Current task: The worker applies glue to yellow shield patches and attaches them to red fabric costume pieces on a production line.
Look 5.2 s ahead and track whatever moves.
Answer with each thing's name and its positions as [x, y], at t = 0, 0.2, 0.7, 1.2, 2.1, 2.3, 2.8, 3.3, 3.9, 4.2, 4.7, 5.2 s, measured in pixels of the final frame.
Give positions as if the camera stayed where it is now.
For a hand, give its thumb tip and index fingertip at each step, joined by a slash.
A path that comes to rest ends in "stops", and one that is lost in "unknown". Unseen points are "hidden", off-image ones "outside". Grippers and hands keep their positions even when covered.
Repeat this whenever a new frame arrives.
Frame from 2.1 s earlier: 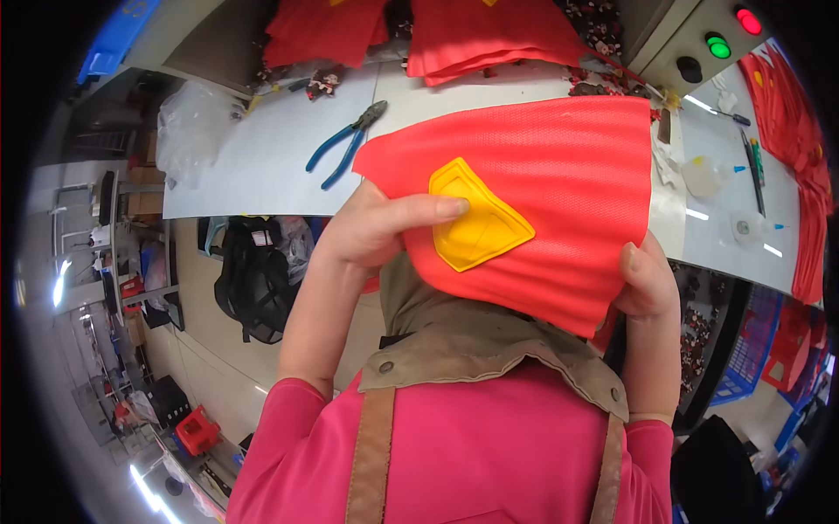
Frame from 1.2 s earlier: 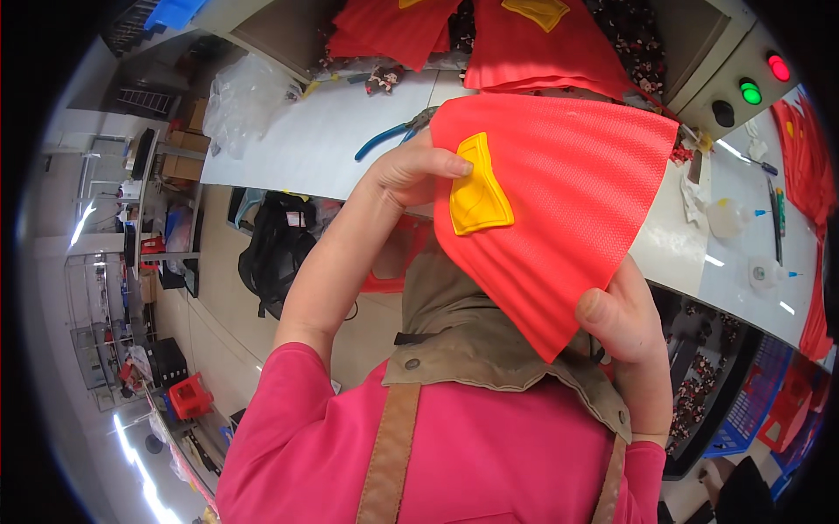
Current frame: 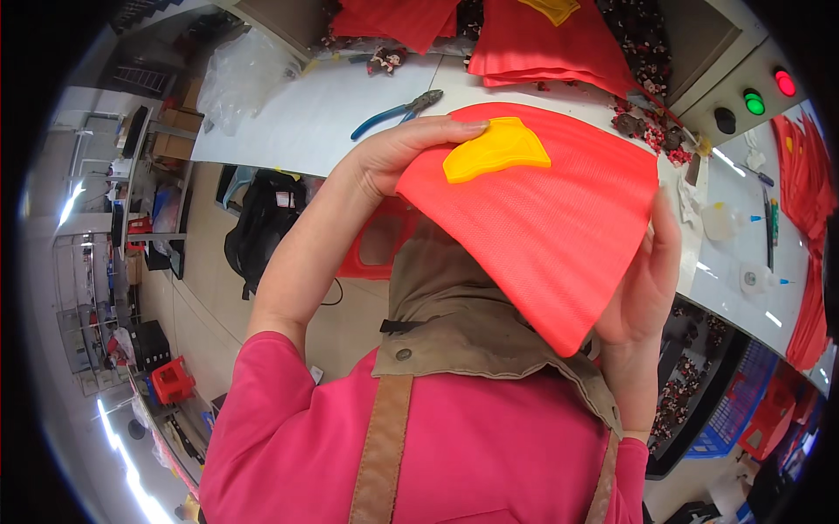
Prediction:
red cape with yellow shield: [544, 210] [539, 174] [550, 182] [527, 161] [540, 158] [530, 158] [529, 178] [755, 394] [788, 288] [790, 311] [781, 312] [778, 316]
left hand: [474, 122]/[492, 138] [469, 120]/[493, 126] [457, 143]/[496, 142] [464, 144]/[490, 114] [485, 206]/[511, 141] [487, 213]/[511, 135] [454, 167]/[480, 135] outside unknown
right hand: [664, 199]/[615, 158] [637, 212]/[581, 179] [616, 222]/[584, 183] [614, 210]/[603, 170] [574, 194]/[568, 159] unknown

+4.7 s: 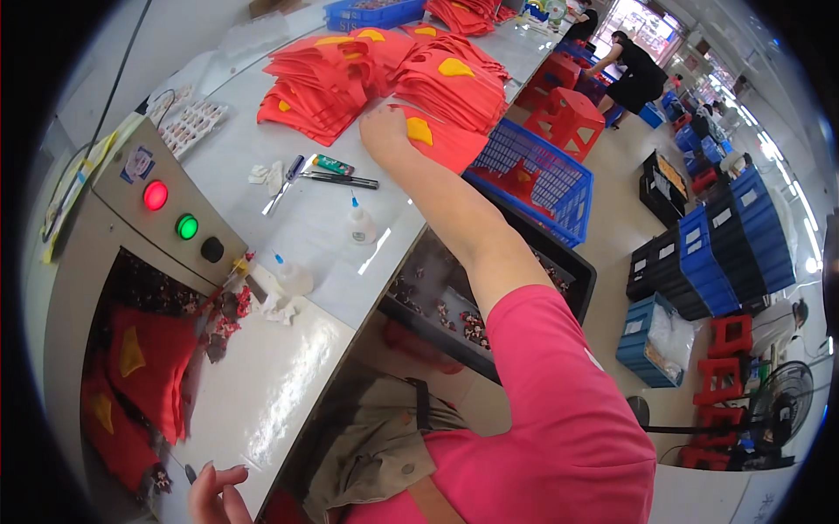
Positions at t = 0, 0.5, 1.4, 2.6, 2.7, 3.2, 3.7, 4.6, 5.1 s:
red cape with yellow shield: [151, 360] [151, 360] [151, 360] [151, 360] [151, 360] [151, 360] [150, 362] [153, 365] [134, 344]
left hand: [225, 491]/[204, 463] [227, 480]/[207, 459] outside [141, 375]/[112, 377] [147, 378]/[120, 383] [150, 372]/[113, 374] [135, 370]/[110, 361] [129, 374]/[111, 366] [107, 360]/[99, 350]
right hand: [369, 130]/[369, 122] [348, 142]/[359, 124] [371, 141]/[367, 136] [467, 216]/[449, 219] [325, 342]/[326, 346] [196, 321]/[179, 308] [219, 319]/[210, 317] [170, 350]/[177, 356] [145, 324]/[146, 332]

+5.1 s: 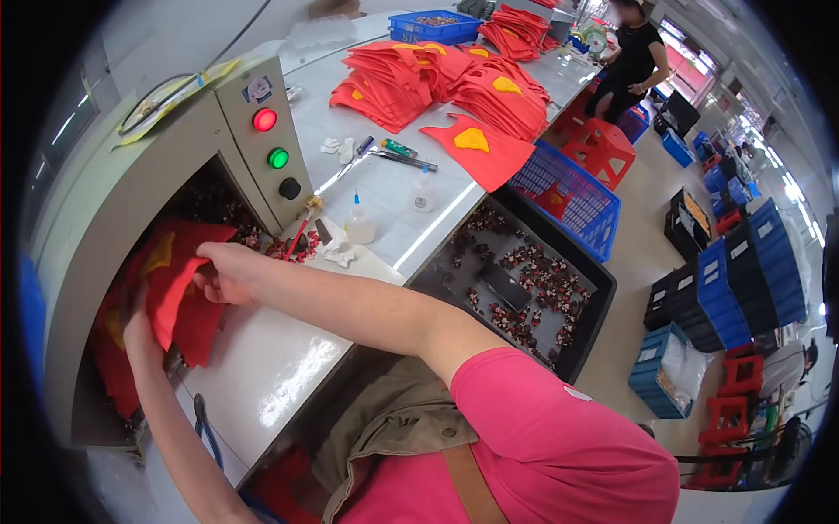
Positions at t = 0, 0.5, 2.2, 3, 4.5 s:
red cape with yellow shield: [177, 269] [240, 360] [282, 432] [308, 427] [300, 411]
left hand: [141, 281]/[132, 275] [197, 381]/[194, 356] [227, 445]/[237, 422] [287, 440]/[270, 423] [259, 426]/[253, 399]
right hand: [196, 250]/[195, 258] [303, 364]/[292, 357] [250, 402]/[245, 406] [289, 388]/[284, 381] [251, 346]/[254, 347]

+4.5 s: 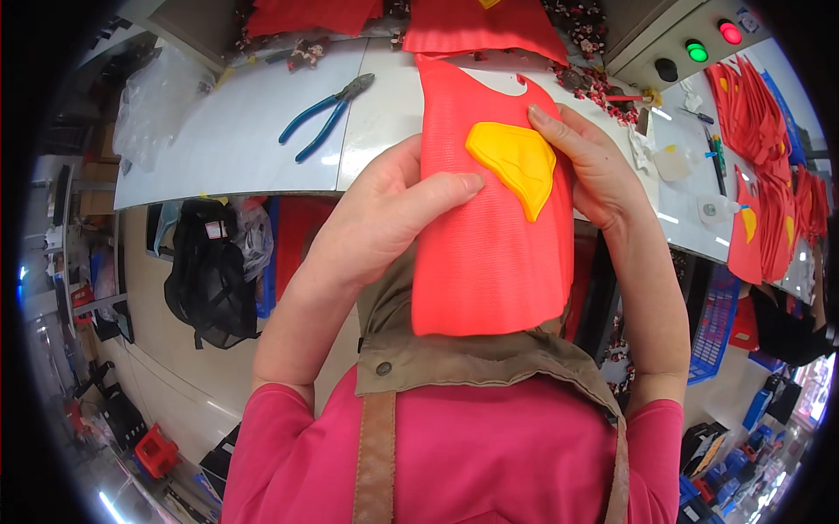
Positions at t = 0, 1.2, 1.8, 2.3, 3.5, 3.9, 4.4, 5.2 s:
red cape with yellow shield: [496, 210] [545, 288] [543, 265] [539, 288] [541, 293] [541, 298] [526, 247] [537, 252]
left hand: [489, 180]/[490, 146] [514, 304]/[519, 243] [505, 278]/[516, 229] [489, 303]/[503, 243] [488, 271]/[496, 235] [485, 274]/[497, 237] [448, 256]/[457, 209] [469, 276]/[470, 235]
right hand: [540, 110]/[519, 111] [577, 279]/[569, 245] [568, 257]/[546, 216] [550, 272]/[537, 240] [544, 271]/[531, 232] [544, 274]/[532, 233] [580, 196]/[592, 139] [550, 262]/[580, 215]

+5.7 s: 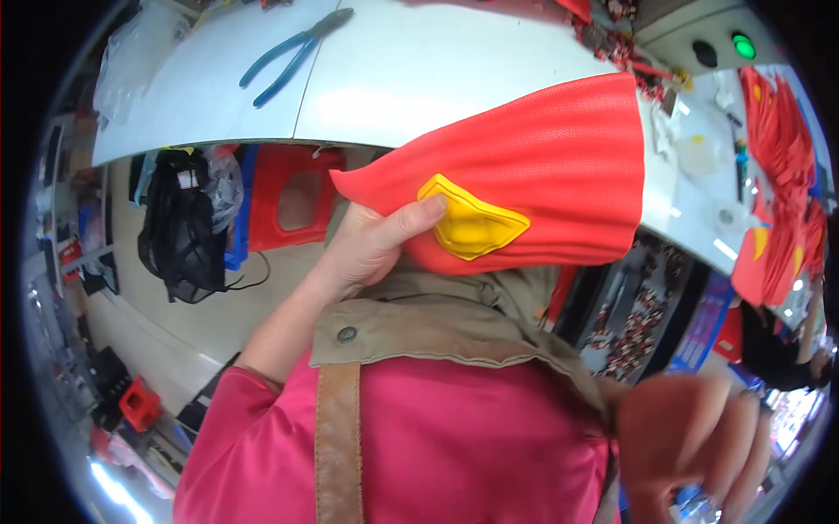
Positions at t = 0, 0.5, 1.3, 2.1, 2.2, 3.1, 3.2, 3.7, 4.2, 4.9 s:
red cape with yellow shield: [524, 183] [489, 141] [540, 212] [540, 227] [538, 220] [530, 199] [529, 200] [531, 202] stops
white glue bottle with blue tip: [732, 219] [732, 219] [732, 219] [748, 230] [758, 256] [595, 259] [594, 259] [594, 261] [594, 262] hidden
left hand: [436, 202]/[442, 153] [400, 178]/[400, 133] [467, 209]/[479, 172] [473, 226]/[488, 192] [472, 225]/[486, 192] [472, 216]/[487, 188] [475, 218]/[487, 188] stops
right hand: [696, 496]/[728, 495] [747, 454]/[750, 440] [706, 171]/[722, 167] [739, 226]/[739, 221] [751, 250]/[747, 238] [564, 288]/[606, 250] stops

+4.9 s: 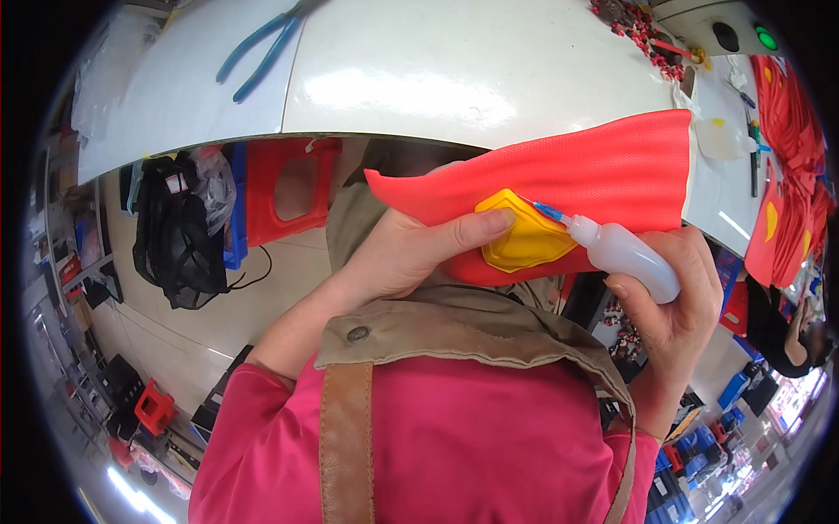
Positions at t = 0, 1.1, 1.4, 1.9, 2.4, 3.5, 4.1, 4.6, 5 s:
red cape with yellow shield: [564, 193] [493, 108] [527, 114] [520, 120] [521, 116] [526, 117] [530, 116] [533, 114] [551, 118]
green lighter: [755, 135] [755, 135] [759, 135] [766, 145] [787, 204] [791, 182] [791, 183] [791, 183] hidden
left hand: [504, 214]/[508, 173] [410, 95]/[395, 74] [448, 93]/[433, 73] [436, 96]/[430, 79] [444, 112]/[431, 88] [445, 118]/[429, 88] unknown

